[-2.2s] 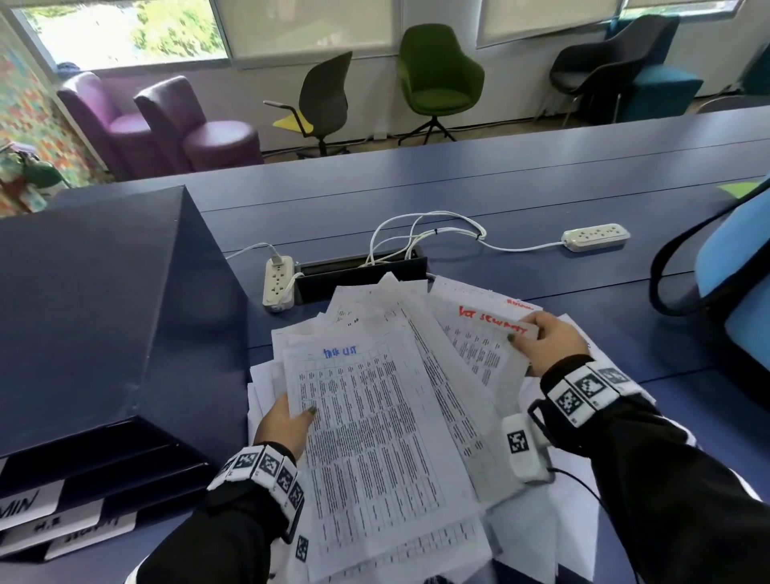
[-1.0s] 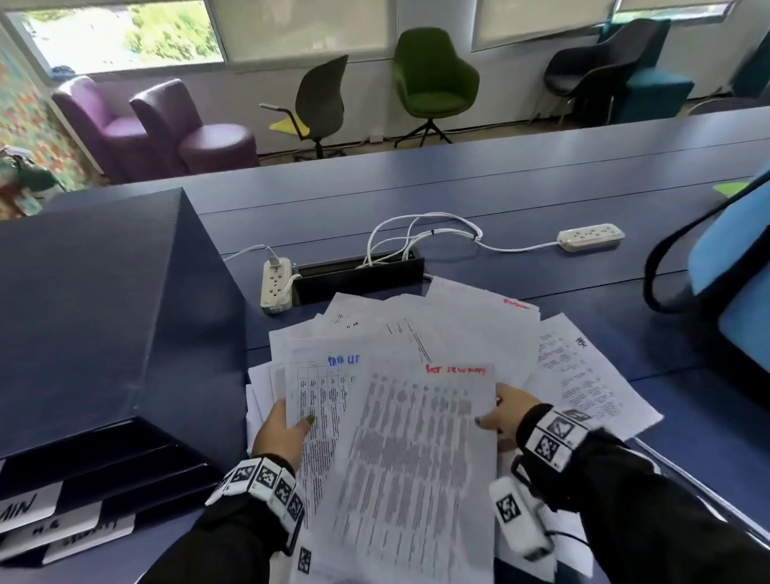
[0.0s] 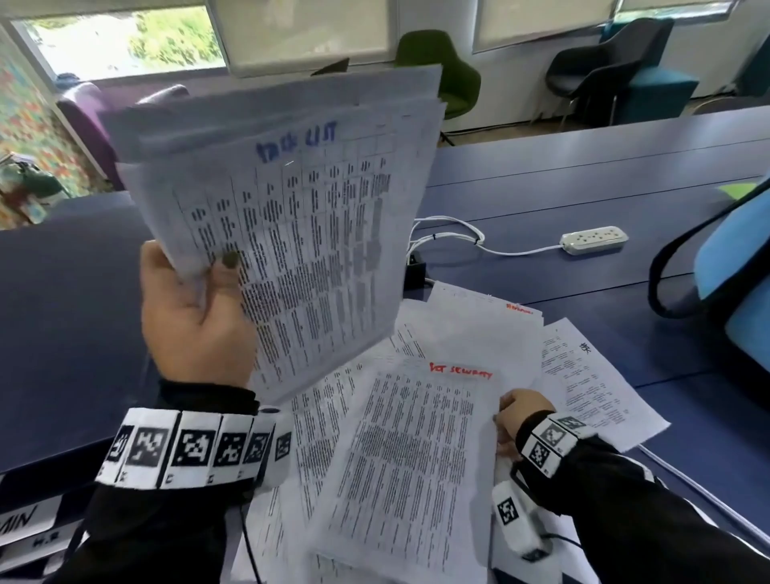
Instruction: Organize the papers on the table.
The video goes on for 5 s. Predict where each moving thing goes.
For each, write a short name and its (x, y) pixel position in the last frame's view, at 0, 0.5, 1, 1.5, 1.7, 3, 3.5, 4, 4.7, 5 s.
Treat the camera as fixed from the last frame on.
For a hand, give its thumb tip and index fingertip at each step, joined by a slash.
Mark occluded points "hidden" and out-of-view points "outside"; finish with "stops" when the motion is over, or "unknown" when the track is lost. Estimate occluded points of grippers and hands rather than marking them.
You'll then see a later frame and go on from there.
stack of task list papers: (301, 247) (365, 432) (370, 460) (372, 458) (361, 452) (312, 355) (327, 309) (375, 440) (387, 456) (386, 455)
sheet headed IT Security in red: (409, 464) (459, 433) stops
sheet headed Admin in black: (481, 337) (481, 337) (490, 346) (494, 258) (448, 305) (459, 410) (400, 502) hidden hidden hidden
sheet headed H.R.: hidden hidden hidden hidden hidden (502, 351) (502, 351) (502, 351) (492, 349) (485, 329)
left hand: (227, 252)/(218, 250) (311, 381)/(310, 369) (312, 414)/(302, 394) (305, 411)/(304, 399) (294, 411)/(293, 401) (245, 326)/(251, 318) (224, 274)/(224, 252) (310, 393)/(303, 378) (331, 414)/(321, 404) (331, 427)/(319, 409)
right hand: (503, 425)/(493, 414) (509, 408)/(514, 413) (501, 377)/(507, 386) (549, 278)/(543, 280) (492, 347)/(485, 341) (515, 432)/(527, 404) (468, 423)/(470, 428) (545, 407)/(545, 399) (513, 383)/(522, 382) (524, 369)/(526, 358)

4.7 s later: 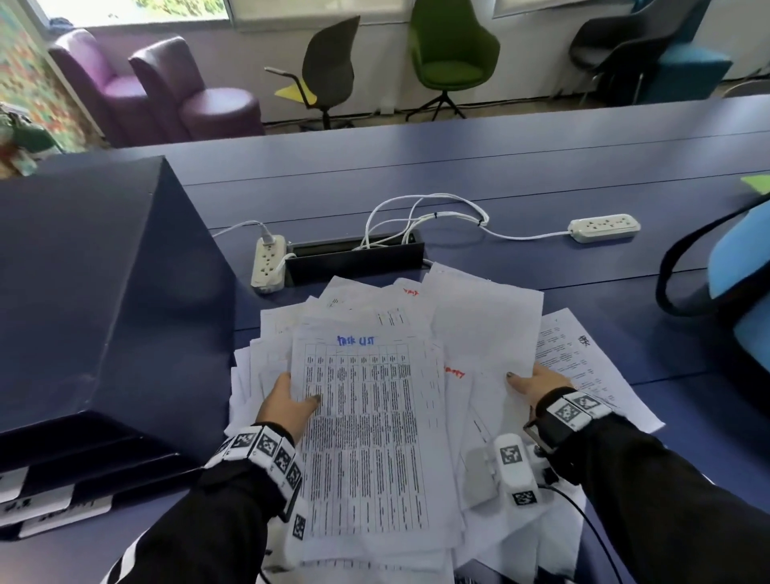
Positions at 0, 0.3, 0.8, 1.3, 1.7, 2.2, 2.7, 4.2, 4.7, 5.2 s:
stack of task list papers: (371, 440) (369, 439) (361, 437) (321, 479) (329, 459) (298, 282) (341, 298) (359, 449) (358, 455) (341, 450)
sheet headed H.R.: (484, 343) (477, 322) (441, 315) (393, 447) (411, 451) (442, 446) (379, 489) hidden hidden hidden
sheet headed Security with red scribble: hidden hidden (449, 346) (449, 346) (449, 346) (449, 346) (449, 346) (448, 335) (494, 313) (483, 424)
left hand: (316, 395)/(307, 383) (315, 408)/(304, 389) (298, 397)/(298, 376) (298, 402)/(283, 373) (315, 396)/(320, 368) (216, 294)/(214, 268) (256, 294)/(240, 251) (289, 417)/(280, 383) (289, 412)/(296, 379) (279, 409)/(290, 383)
right hand: (506, 373)/(515, 372) (518, 360)/(522, 349) (493, 337)/(479, 323) (402, 451)/(404, 420) (470, 406)/(485, 365) (516, 405)/(519, 399) (480, 400)/(477, 400) (487, 351)/(493, 347) (582, 268)/(580, 271) (590, 330)/(582, 320)

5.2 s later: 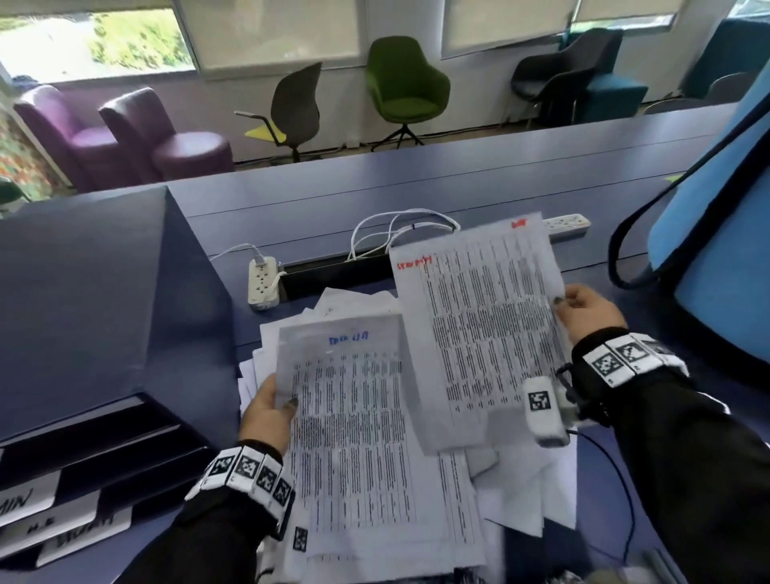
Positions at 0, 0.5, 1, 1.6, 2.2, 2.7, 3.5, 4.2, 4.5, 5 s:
stack of task list papers: (355, 436) (328, 304) (331, 206) (397, 424) (397, 429) (387, 420) (377, 418) (344, 424) (343, 407) (349, 395)
sheet headed Security with red scribble: (484, 331) (454, 395) (511, 363) hidden hidden hidden hidden hidden hidden hidden
sheet headed Task List in blue: hidden hidden hidden (505, 387) (503, 385) (491, 313) (417, 368) (431, 400) (435, 404) (441, 431)
sheet headed Task List in black: hidden hidden hidden hidden hidden hidden hidden (408, 470) (409, 480) (389, 502)
left hand: (293, 405)/(301, 379) (254, 318)/(267, 299) (262, 259)/(246, 212) (333, 400)/(325, 378) (334, 409)/(323, 392) (318, 409)/(306, 393) (321, 394)/(317, 373) (319, 399)/(311, 377) (321, 389)/(317, 365) (318, 389)/(317, 362)
right hand: (558, 300)/(551, 293) (497, 402)/(490, 403) (491, 389)/(498, 393) (530, 361)/(533, 365) (508, 416)/(524, 385) (517, 335)/(524, 310) (423, 353)/(426, 370) (423, 433)/(418, 422) (447, 380)/(458, 319) (468, 393)/(476, 366)

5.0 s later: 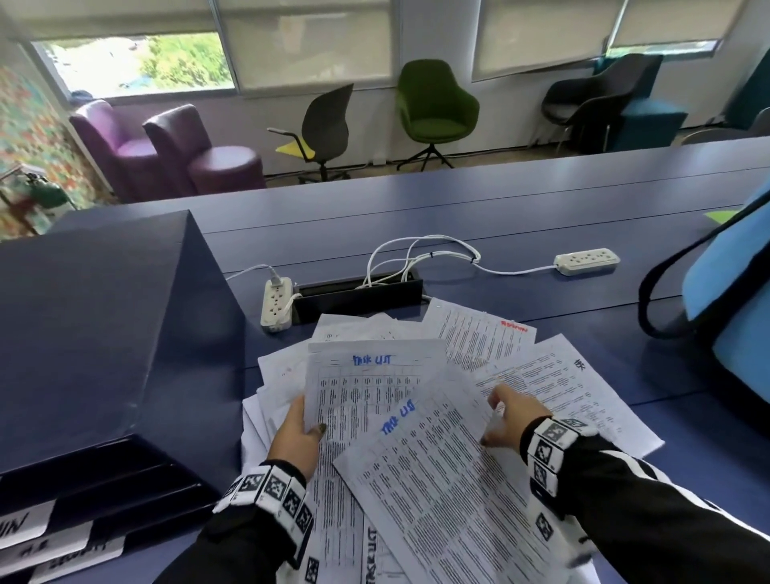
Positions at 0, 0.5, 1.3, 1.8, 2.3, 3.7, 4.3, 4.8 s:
stack of task list papers: (351, 434) (342, 462) (336, 481) (384, 486) (374, 476) (377, 484) (353, 494) (348, 499)
sheet headed Task List in blue: (445, 482) (458, 416) (450, 456) (414, 494) (373, 488) (377, 490) (358, 501) (354, 505)
sheet headed Task List in black: (385, 556) (376, 402) (356, 453) (351, 417) (327, 389) (325, 389) (320, 391) (326, 397)
bunch of H.R. sheets: hidden hidden hidden (538, 406) (538, 406) (523, 326) (452, 455) (452, 449)
left hand: (320, 425)/(321, 396) (315, 430)/(310, 396) (322, 426)/(306, 398) (352, 420)/(324, 401) (310, 440)/(297, 412) (311, 443)/(299, 415) (312, 442)/(300, 415) (317, 451)/(301, 413)
right hand: (477, 442)/(487, 412) (513, 392)/(522, 399) (510, 422)/(518, 410) (470, 431)/(484, 423) (504, 442)/(513, 430) (642, 308)/(634, 296) (552, 460)/(576, 441) (486, 451)/(513, 400)

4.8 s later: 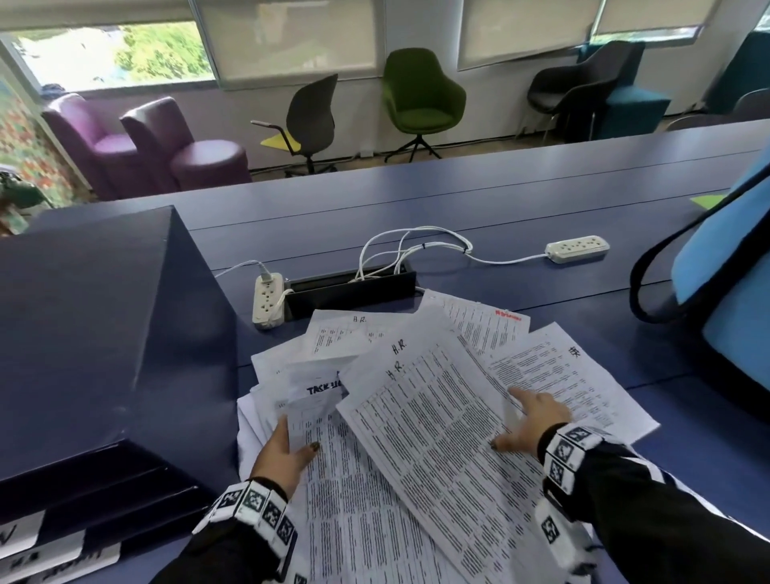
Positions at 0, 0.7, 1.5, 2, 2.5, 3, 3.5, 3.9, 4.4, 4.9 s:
stack of task list papers: (349, 494) (344, 505) (344, 447) (344, 458) (349, 468) (328, 319) (387, 293) (391, 302) (421, 282) (420, 270)
sheet headed Task List in blue: (355, 500) (350, 511) (350, 460) (351, 464) (355, 474) (330, 331) (394, 311) (397, 321) (415, 307) (432, 296)
sheet headed Task List in black: (322, 393) (332, 402) (332, 345) (326, 352) (337, 352) (265, 246) (264, 277) (283, 272) (312, 245) (296, 292)
bunch of H.R. sheets: (451, 440) (456, 447) (458, 455) (472, 458) (480, 477) (526, 462) (534, 494) stops
left hand: (316, 447)/(298, 410) (332, 459)/(318, 419) (309, 395)/(313, 368) (312, 410)/(309, 378) (319, 409)/(318, 380) (268, 317)/(247, 284) (317, 348)/(313, 316) (327, 349)/(318, 312) (335, 335)/(326, 310) (310, 331)/(272, 299)
right hand: (485, 440)/(510, 388) (467, 424)/(492, 402) (506, 393)/(519, 397) (537, 389)/(549, 395) (501, 432)/(513, 423) (483, 371)/(496, 367) (482, 351)/(466, 352) (468, 368)/(457, 375) (466, 368)/(456, 380) (516, 332)/(518, 315)

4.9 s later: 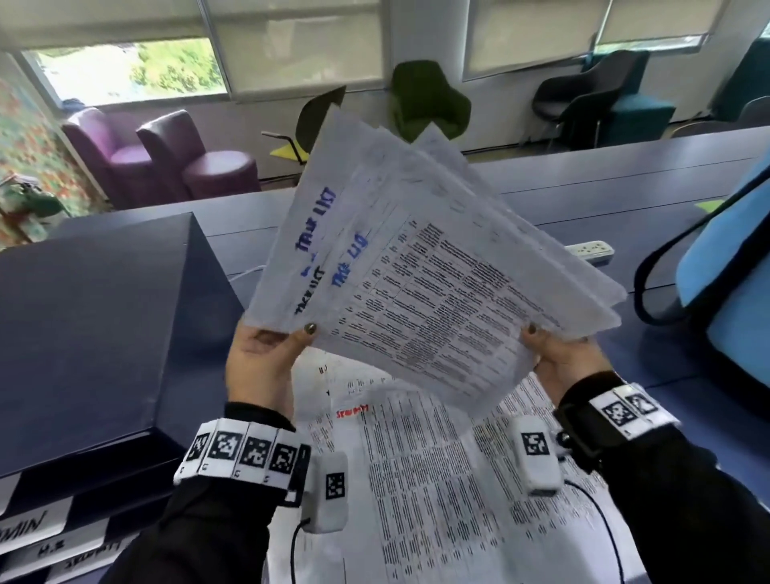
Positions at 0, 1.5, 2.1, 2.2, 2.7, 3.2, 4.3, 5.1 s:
stack of task list papers: (427, 271) (437, 388) (429, 388) (428, 387) (429, 381) (418, 447) (450, 459) (522, 436)
left hand: (324, 327)/(288, 298) (346, 409)/(344, 393) (336, 415)/(338, 387) (336, 419)/(340, 390) (338, 411)/(340, 387) (332, 409)/(338, 382) (330, 391)/(341, 376) (351, 435)/(338, 415)
right hand: (520, 330)/(522, 315) (524, 368)/(535, 361) (539, 375)/(532, 360) (538, 371)/(538, 364) (541, 359)/(540, 357) (553, 343)/(556, 315) (501, 415)/(499, 405) (584, 417)/(589, 402)

